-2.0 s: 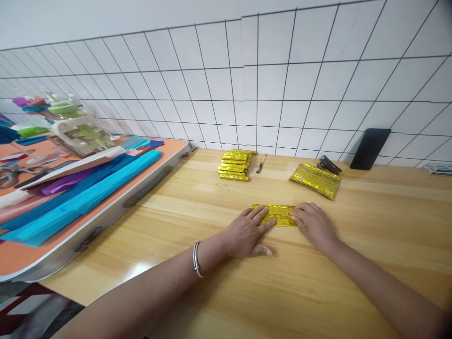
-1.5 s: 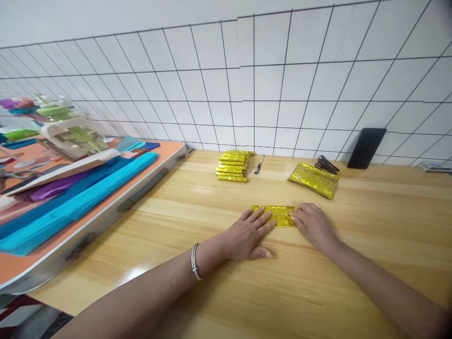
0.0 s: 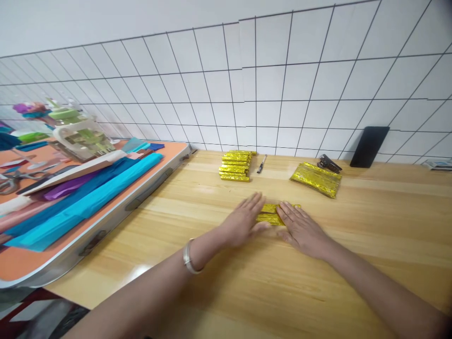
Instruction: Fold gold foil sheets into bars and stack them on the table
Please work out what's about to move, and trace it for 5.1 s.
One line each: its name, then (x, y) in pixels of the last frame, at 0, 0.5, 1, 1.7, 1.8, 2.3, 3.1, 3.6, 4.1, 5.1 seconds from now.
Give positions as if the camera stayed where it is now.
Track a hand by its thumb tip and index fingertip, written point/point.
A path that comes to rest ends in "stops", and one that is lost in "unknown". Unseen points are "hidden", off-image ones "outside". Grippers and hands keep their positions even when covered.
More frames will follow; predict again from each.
folded gold foil sheet: (274, 214) (284, 215) (283, 214) (281, 209) (279, 209) (273, 207) (274, 212) (275, 214) (277, 211) (278, 206)
left hand: (269, 229)/(267, 201) (282, 237)/(279, 206) (276, 239)/(277, 208) (275, 234)/(280, 213) (277, 245)/(284, 216) (287, 256)/(286, 218) (294, 266)/(289, 223) (282, 294)/(293, 245) (262, 223)/(274, 220) (276, 236)/(282, 221)
right hand: (281, 234)/(277, 209) (295, 232)/(293, 208) (295, 249)/(286, 223) (290, 219)/(284, 206) (291, 220)/(284, 206) (273, 207)/(271, 192) (269, 203)/(264, 191) (271, 206)/(267, 189) (273, 204)/(267, 190) (299, 220)/(283, 211)

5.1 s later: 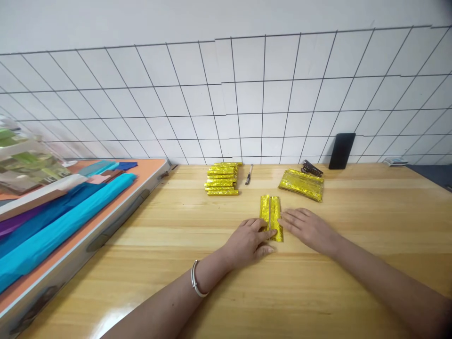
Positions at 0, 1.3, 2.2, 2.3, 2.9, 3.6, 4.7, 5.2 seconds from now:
left hand: (274, 251)/(277, 233) (264, 239)/(269, 235) (265, 231)/(268, 235) (265, 229)/(267, 234) (264, 228)/(261, 234) (265, 228)/(262, 231) (275, 245)/(276, 243) (275, 247)/(279, 238)
right hand: (293, 228)/(277, 222) (288, 235)/(282, 233) (287, 231)/(285, 234) (286, 230)/(286, 234) (285, 228)/(286, 234) (283, 226)/(287, 230) (282, 227)/(289, 229) (297, 227)/(292, 227)

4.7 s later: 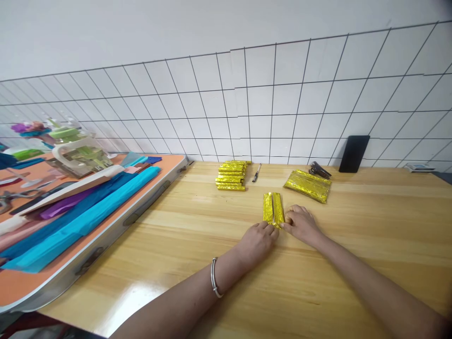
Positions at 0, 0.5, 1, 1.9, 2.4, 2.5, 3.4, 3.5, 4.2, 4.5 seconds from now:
folded gold foil sheet: (273, 210) (274, 211) (273, 209) (271, 208) (273, 209) (280, 214) (284, 229) (285, 229) (277, 219) (268, 220)
left hand: (274, 238)/(276, 237) (273, 240)/(279, 233) (267, 244)/(277, 232) (265, 243)/(272, 233) (268, 244)/(274, 230) (268, 244)/(274, 229) (273, 242)/(271, 231) (272, 242)/(270, 231) (271, 212)/(271, 203) (269, 206)/(269, 203)
right hand: (283, 224)/(290, 226) (297, 225)/(292, 224) (287, 248)/(278, 229) (287, 246)/(280, 228) (285, 247)/(279, 232) (282, 258)/(276, 241) (298, 238)/(289, 228) (306, 226)/(299, 216) (297, 238)/(294, 223) (294, 241)/(286, 231)

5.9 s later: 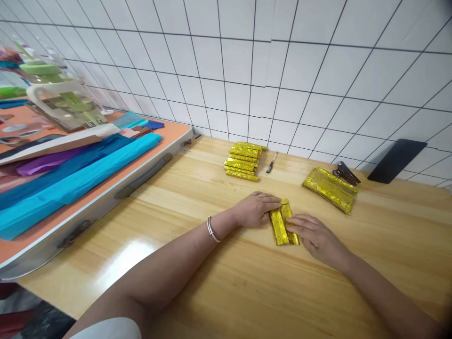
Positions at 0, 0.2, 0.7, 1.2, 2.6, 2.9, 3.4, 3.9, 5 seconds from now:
left hand: (269, 215)/(285, 206) (270, 218)/(287, 208) (272, 223)/(287, 210) (275, 235)/(288, 217) (276, 244)/(281, 242) (279, 239)/(282, 238) (279, 233)/(273, 236) (277, 234)/(272, 236) (283, 255)/(285, 251)
right hand: (302, 234)/(287, 229) (305, 229)/(290, 221) (300, 237)/(286, 229) (300, 242)/(286, 235) (299, 245)/(293, 242) (299, 241)/(295, 241) (298, 236)/(297, 241) (297, 237)/(297, 240) (298, 236)/(304, 237)

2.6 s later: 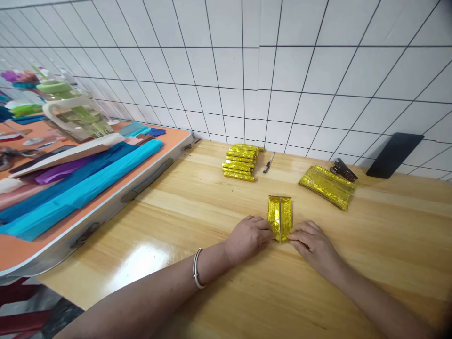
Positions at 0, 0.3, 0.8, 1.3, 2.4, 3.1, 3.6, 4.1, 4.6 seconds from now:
folded gold foil sheet: (280, 218) (280, 216) (281, 215) (279, 215) (280, 217) (280, 217) (277, 219) (273, 218) (270, 215)
left hand: (271, 241)/(277, 239) (274, 236)/(277, 235) (274, 230)/(268, 234) (272, 232)/(267, 234) (278, 251)/(280, 248) (270, 259)/(281, 250) (272, 268)/(283, 254) (271, 269)/(286, 253) (280, 278)/(295, 253)
right hand: (293, 242)/(288, 239) (293, 237)/(290, 238) (293, 233)/(292, 238) (292, 234)/(293, 237) (293, 233)/(299, 234) (288, 271)/(281, 240) (292, 255)/(281, 239) (294, 250)/(283, 231) (296, 235)/(287, 218)

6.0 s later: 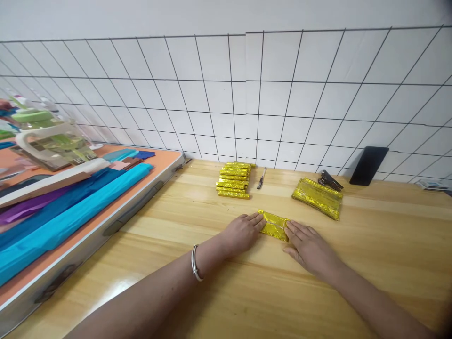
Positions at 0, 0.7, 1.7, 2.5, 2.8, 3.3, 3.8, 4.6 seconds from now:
left hand: (261, 234)/(268, 223) (252, 230)/(261, 224) (255, 230)/(260, 229) (256, 230)/(261, 228) (255, 228)/(260, 229) (256, 225)/(257, 230) (254, 230)/(256, 232) (255, 226)/(253, 230)
right hand: (286, 248)/(284, 230) (296, 240)/(283, 231) (294, 242)/(284, 236) (293, 240)/(288, 234) (292, 241)/(287, 240) (291, 241)/(289, 242) stops

